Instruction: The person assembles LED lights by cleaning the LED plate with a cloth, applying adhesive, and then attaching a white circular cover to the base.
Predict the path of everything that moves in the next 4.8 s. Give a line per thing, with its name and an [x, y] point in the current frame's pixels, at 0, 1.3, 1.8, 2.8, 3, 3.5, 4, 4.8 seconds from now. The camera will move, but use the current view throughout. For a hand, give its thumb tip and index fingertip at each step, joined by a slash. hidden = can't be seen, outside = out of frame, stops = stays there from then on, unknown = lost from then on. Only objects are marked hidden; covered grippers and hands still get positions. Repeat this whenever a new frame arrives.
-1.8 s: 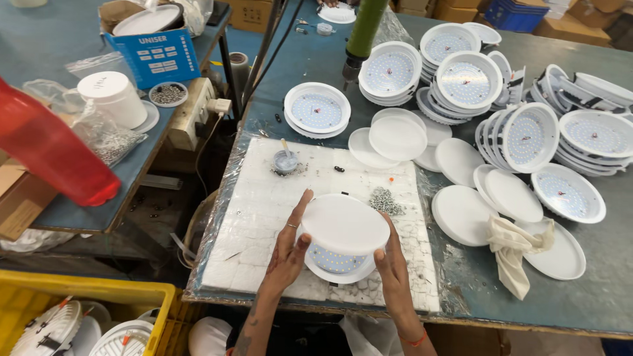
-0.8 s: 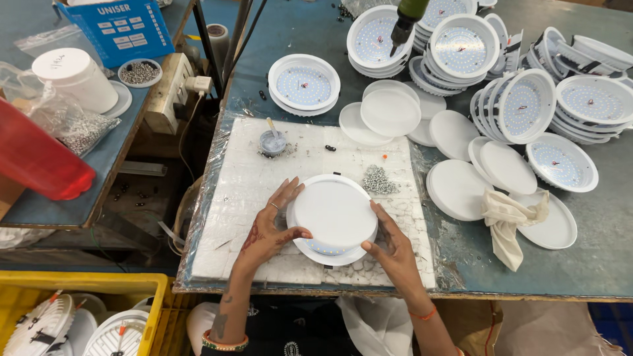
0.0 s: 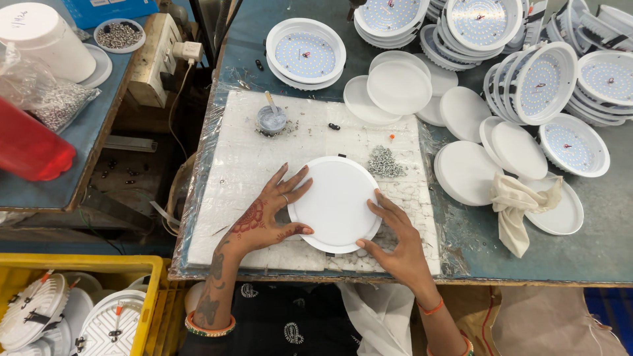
white circular diffuser cover: [334, 203] [338, 204] [348, 204] [373, 228] [368, 242] [377, 268] [363, 276] [363, 284]
round white LED light base with black clips: [334, 207] [340, 209] [350, 202] [361, 216] [363, 227] [355, 242] [350, 247] [341, 254]
left hand: [311, 240]/[312, 183] [329, 232]/[291, 165] [339, 229]/[310, 178] [368, 233]/[359, 185] [367, 242]/[365, 194] [352, 253]/[379, 237] [342, 260]/[362, 239] [344, 262]/[364, 257]
right hand: [356, 246]/[368, 205] [357, 230]/[390, 176] [369, 219]/[393, 184] [379, 243]/[402, 209] [383, 237]/[383, 209] [386, 232]/[376, 236] [374, 230]/[372, 242] [358, 268]/[363, 241]

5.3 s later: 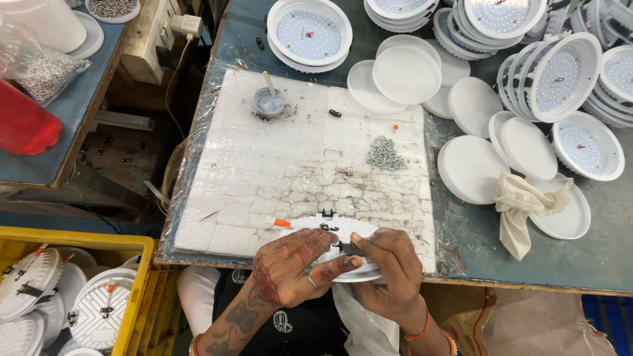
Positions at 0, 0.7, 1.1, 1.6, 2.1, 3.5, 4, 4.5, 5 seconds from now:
white circular diffuser cover: [356, 279] [355, 276] [354, 275] [355, 275] [363, 259] [360, 228] [356, 221] stops
round white LED light base with black clips: [332, 248] [332, 246] [332, 246] [332, 246] [348, 238] [350, 219] [348, 212] stops
small silver screw: hidden hidden hidden hidden hidden [376, 97] [375, 59] [375, 19] [377, 42]
left hand: [351, 260]/[355, 253] [343, 255]/[356, 249] [343, 255]/[358, 250] [345, 253]/[356, 249] [337, 256]/[350, 237] [350, 234]/[348, 203] [349, 230]/[345, 194] stops
right hand: [348, 259]/[357, 236] [344, 260]/[359, 233] [343, 261]/[358, 233] [345, 258]/[357, 231] [406, 188]/[398, 180] [383, 100]/[382, 94] [379, 71]/[379, 63] [372, 42]/[378, 22] [373, 53]/[374, 39]

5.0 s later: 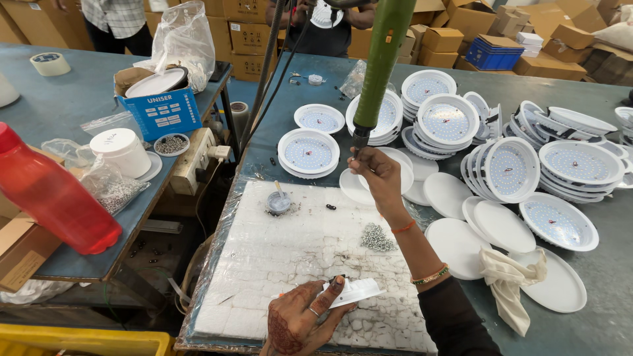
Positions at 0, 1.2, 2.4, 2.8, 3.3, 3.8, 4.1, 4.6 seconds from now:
white circular diffuser cover: [358, 298] [357, 295] hidden hidden hidden hidden [320, 285] [325, 295]
round white LED light base with black clips: [349, 291] [349, 289] [344, 293] [343, 299] [344, 290] [349, 293] [311, 276] [331, 284]
green electric screwdriver: [380, 67] [384, 63] [463, 189] [467, 217] [476, 248] [481, 196] [450, 99] [450, 99]
small silver screw: [356, 155] [355, 152] [350, 288] hidden hidden hidden hidden hidden
left hand: [350, 310]/[341, 275] [355, 305]/[346, 272] [355, 307]/[346, 275] [357, 313]/[354, 283] [365, 307]/[361, 270] [361, 305]/[360, 275] [309, 278]/[248, 246] [308, 301]/[259, 261]
right hand: [354, 163]/[354, 154] [393, 78]/[378, 73] [545, 197]/[418, 220] [565, 234]/[421, 244] [571, 282]/[430, 252] [524, 224]/[428, 232] [402, 246]/[421, 208] [362, 304]/[367, 278]

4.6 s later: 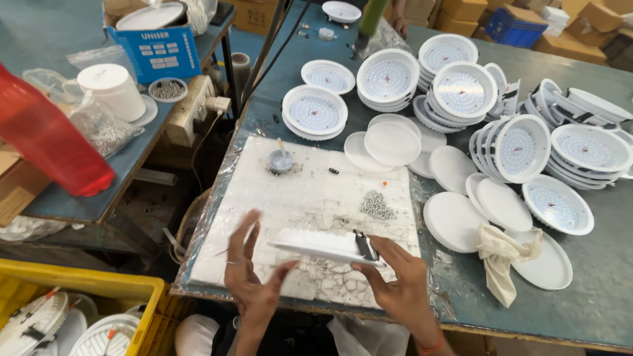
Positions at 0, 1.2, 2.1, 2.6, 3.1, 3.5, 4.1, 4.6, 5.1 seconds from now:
white circular diffuser cover: [321, 255] [346, 286] [347, 299] [342, 303] [344, 293] [340, 289] [351, 275] [356, 249] [352, 248]
round white LED light base with black clips: [328, 245] [338, 267] [330, 271] [326, 273] [330, 268] [327, 266] [342, 263] [348, 243] [345, 241]
small silver screw: hidden hidden hidden hidden hidden hidden hidden [402, 208] [400, 147]
left hand: [306, 259]/[260, 216] [357, 287]/[345, 238] [342, 289]/[347, 265] [330, 288]/[340, 269] [346, 295]/[345, 256] [338, 287]/[342, 254] [343, 280]/[339, 249] [359, 257]/[349, 216] [350, 254]/[340, 216]
right hand: [357, 267]/[365, 242] [359, 284]/[358, 246] [354, 259]/[350, 267] [346, 265]/[344, 273] [355, 251]/[352, 263] [351, 248]/[350, 260] [404, 215]/[397, 209] [404, 208]/[406, 204] [405, 148]/[405, 140]

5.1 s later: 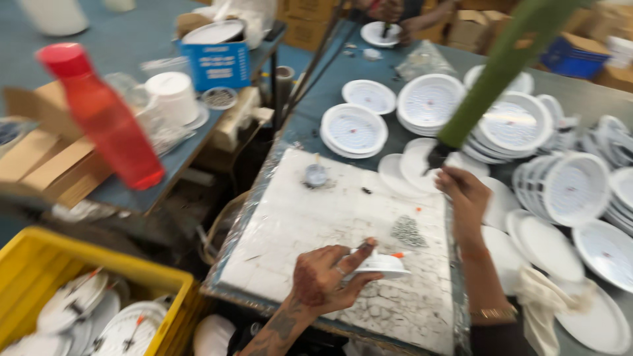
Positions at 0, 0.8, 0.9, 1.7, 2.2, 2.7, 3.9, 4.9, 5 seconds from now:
green electric screwdriver: [490, 84] [491, 30] [508, 33] [574, 67] [578, 67] [570, 71] [619, 70] [591, 81] [591, 83]
small silver screw: [438, 173] [392, 153] [395, 156] [408, 188] [433, 175] [423, 183] [417, 188] [434, 184] [437, 184]
left hand: [378, 278]/[372, 238] [373, 275]/[367, 238] [373, 274]/[367, 238] [373, 278]/[368, 241] [372, 277]/[367, 241] [371, 276]/[367, 241] [370, 278]/[366, 245] stops
right hand: [444, 175]/[444, 167] [399, 156]/[391, 146] [401, 160]/[394, 149] [411, 192]/[403, 177] [433, 178]/[428, 163] [426, 189]/[422, 177] [420, 192]/[415, 177] [436, 187]/[434, 173] [439, 187]/[437, 172]

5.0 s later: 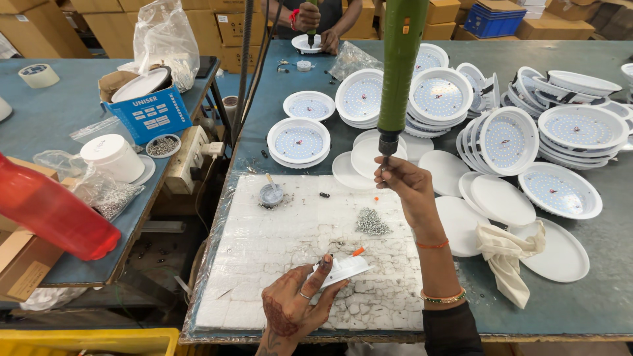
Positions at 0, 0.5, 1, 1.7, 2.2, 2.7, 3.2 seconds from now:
round white LED light base with black clips: [338, 270] [339, 271] [340, 269] [340, 265] [340, 275] [337, 286] [335, 284]
green electric screwdriver: [400, 73] [413, 72] [410, 66] [328, 44] [443, 177] [447, 210] [443, 217]
small silver screw: [383, 172] [399, 165] [393, 159] [313, 143] [340, 270] hidden hidden
left hand: [343, 285]/[329, 254] [343, 287]/[329, 255] [344, 285]/[329, 255] [351, 276]/[335, 245] [350, 290]/[334, 262] [359, 298]/[347, 270] [364, 298]/[351, 266]
right hand: [385, 174]/[380, 161] [402, 168]/[398, 156] [398, 161]/[395, 151] [348, 3]/[317, 21] [535, 161]/[423, 174] [542, 210]/[427, 214] [529, 197]/[429, 215]

